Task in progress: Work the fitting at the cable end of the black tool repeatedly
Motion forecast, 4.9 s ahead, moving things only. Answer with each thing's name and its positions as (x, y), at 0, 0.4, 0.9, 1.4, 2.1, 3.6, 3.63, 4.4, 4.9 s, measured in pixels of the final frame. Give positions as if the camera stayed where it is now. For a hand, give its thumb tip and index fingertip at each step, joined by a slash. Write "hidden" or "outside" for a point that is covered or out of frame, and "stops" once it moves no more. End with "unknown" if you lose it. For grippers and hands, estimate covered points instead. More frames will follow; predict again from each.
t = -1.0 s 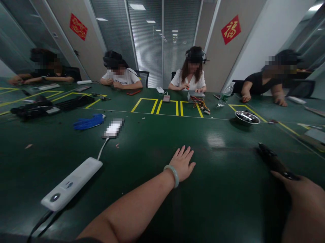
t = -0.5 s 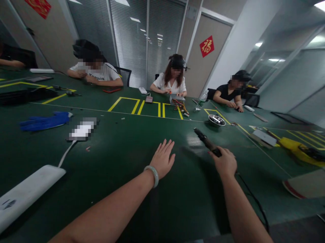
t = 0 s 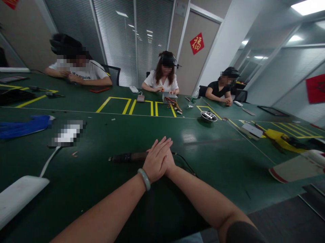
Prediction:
black corded electric screwdriver: (139, 157) (138, 158) (143, 159) (145, 157) (144, 157) (142, 156) (142, 155) (220, 157) (217, 157)
left hand: (165, 156)/(173, 143) (162, 150)/(167, 140) (169, 159)/(170, 155) (171, 157)/(170, 155) (170, 157)/(170, 155) (170, 157)/(173, 150) (170, 157)/(173, 150) (168, 159)/(166, 146) (165, 160)/(166, 148)
right hand: (153, 156)/(149, 148) (168, 156)/(167, 148) (178, 163)/(179, 164) (178, 157)/(176, 155) (177, 157)/(174, 156) (174, 155)/(172, 153) (174, 154)/(173, 153) (238, 181)/(240, 189) (160, 159)/(155, 146)

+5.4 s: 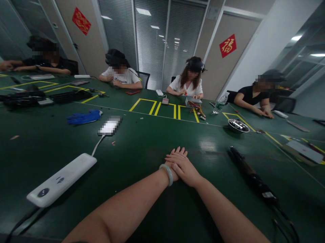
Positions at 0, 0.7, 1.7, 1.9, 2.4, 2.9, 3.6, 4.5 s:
black corded electric screwdriver: (250, 173) (250, 174) (206, 168) (182, 160) (170, 156) stops
left hand: (182, 164)/(189, 154) (190, 164)/(189, 153) (197, 163)/(201, 149) (197, 163)/(203, 151) (194, 159)/(198, 152) (196, 166)/(196, 163) (198, 165)/(197, 163) (197, 165)/(198, 160)
right hand: (173, 164)/(166, 159) (239, 169)/(255, 166) (207, 171)/(209, 166) (191, 166)/(189, 160) (203, 165)/(201, 158) (205, 173)/(205, 175) (204, 166)/(203, 164) (202, 166)/(200, 166)

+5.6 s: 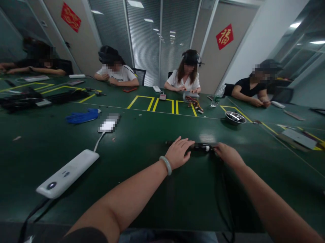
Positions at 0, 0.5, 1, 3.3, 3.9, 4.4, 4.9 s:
black corded electric screwdriver: (193, 146) (216, 151) (249, 159) hidden hidden (191, 148) (179, 148)
left hand: (190, 153)/(196, 143) (189, 154)/(191, 142) (189, 155)/(186, 144) unknown

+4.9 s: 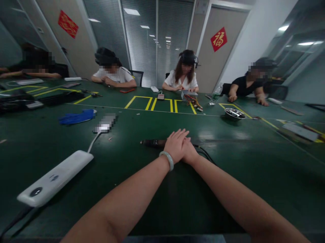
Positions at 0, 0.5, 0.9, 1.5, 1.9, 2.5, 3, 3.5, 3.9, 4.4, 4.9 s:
black corded electric screwdriver: (180, 145) (167, 145) (167, 145) stops
left hand: (189, 140)/(191, 133) (194, 150)/(195, 144) (192, 152)/(194, 148) (196, 151)/(194, 147) (196, 149)/(194, 147) stops

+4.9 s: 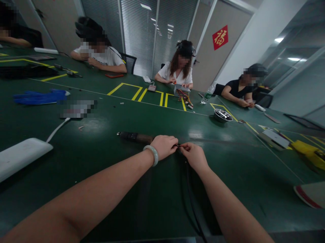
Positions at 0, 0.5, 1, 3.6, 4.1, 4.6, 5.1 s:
black corded electric screwdriver: (148, 140) (148, 140) (147, 140) (255, 159) (253, 161) (251, 158) (216, 152)
left hand: (177, 147)/(175, 146) (177, 147)/(175, 146) (176, 147)/(178, 143) (176, 155)/(181, 144) unknown
right hand: (181, 148)/(180, 148) (182, 148)/(180, 146) (181, 147)/(178, 145) (181, 142)/(180, 133) (251, 163)/(271, 169) (254, 162)/(265, 166) unknown

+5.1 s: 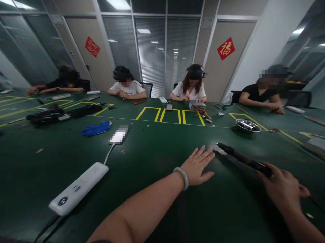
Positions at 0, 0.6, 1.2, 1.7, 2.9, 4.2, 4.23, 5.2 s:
black corded electric screwdriver: (248, 170) (175, 162) (179, 163) (179, 161) (177, 161) (174, 159) (175, 159) (280, 177)
left hand: (214, 175)/(215, 155) (201, 158)/(206, 147) (200, 169)/(202, 164) (202, 167)/(201, 164) (202, 166)/(199, 165) (202, 163)/(204, 157) (201, 163)/(204, 157) (200, 164)/(195, 153)

